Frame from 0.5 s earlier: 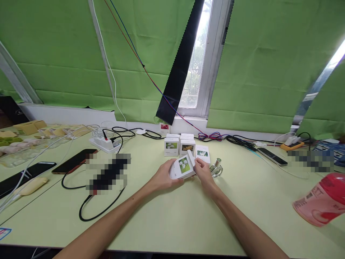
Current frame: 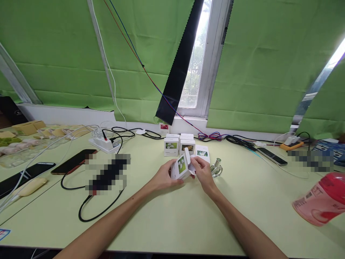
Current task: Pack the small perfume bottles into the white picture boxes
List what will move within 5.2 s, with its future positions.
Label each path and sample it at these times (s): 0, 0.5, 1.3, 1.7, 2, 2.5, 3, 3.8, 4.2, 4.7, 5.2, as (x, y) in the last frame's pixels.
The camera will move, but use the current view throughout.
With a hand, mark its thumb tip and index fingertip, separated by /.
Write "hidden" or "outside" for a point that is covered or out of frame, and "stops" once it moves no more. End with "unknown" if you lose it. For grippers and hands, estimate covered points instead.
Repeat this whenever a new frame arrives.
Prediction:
left hand: (184, 183)/(182, 163) (185, 185)/(184, 172) (184, 178)/(184, 160) (181, 166)/(174, 151) (181, 165)/(175, 151) (180, 166)/(180, 153) (179, 166)/(182, 156) (180, 166)/(182, 157) (180, 166)/(183, 159) stops
right hand: (190, 157)/(188, 164) (192, 157)/(184, 160) (194, 155)/(190, 155) (196, 155)/(196, 152) (195, 156)/(192, 155) (189, 160)/(187, 153) (192, 158)/(192, 155) (191, 159)/(189, 158) (191, 158)/(189, 158) (192, 159)/(193, 153) (191, 159)/(189, 156)

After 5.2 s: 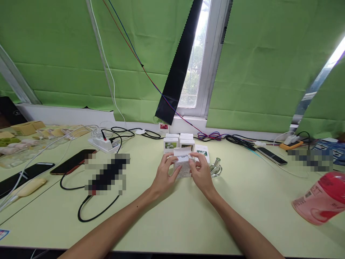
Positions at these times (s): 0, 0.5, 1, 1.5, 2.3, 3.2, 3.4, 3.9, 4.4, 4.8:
left hand: (180, 166)/(180, 161) (181, 165)/(174, 155) (180, 164)/(169, 158) (181, 165)/(178, 160) stops

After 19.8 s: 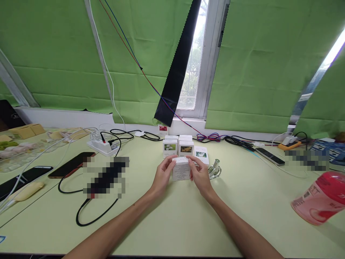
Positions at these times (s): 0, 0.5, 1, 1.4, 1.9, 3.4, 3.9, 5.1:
white box with green flower picture: (181, 169) (181, 169) (180, 169) (176, 170) (176, 169) (170, 154) stops
left hand: (176, 160)/(178, 158) (177, 161)/(181, 160) (179, 164)/(178, 159) (180, 168)/(182, 158) (181, 174)/(181, 158) (168, 161)/(167, 146) (165, 162)/(165, 145) (182, 174)/(183, 165)
right hand: (189, 158)/(184, 157) (188, 159)/(185, 157) (183, 162)/(185, 154) (181, 165)/(180, 156) (184, 163)/(176, 173) (183, 164)/(176, 171) (183, 164)/(176, 172) (195, 165)/(193, 154)

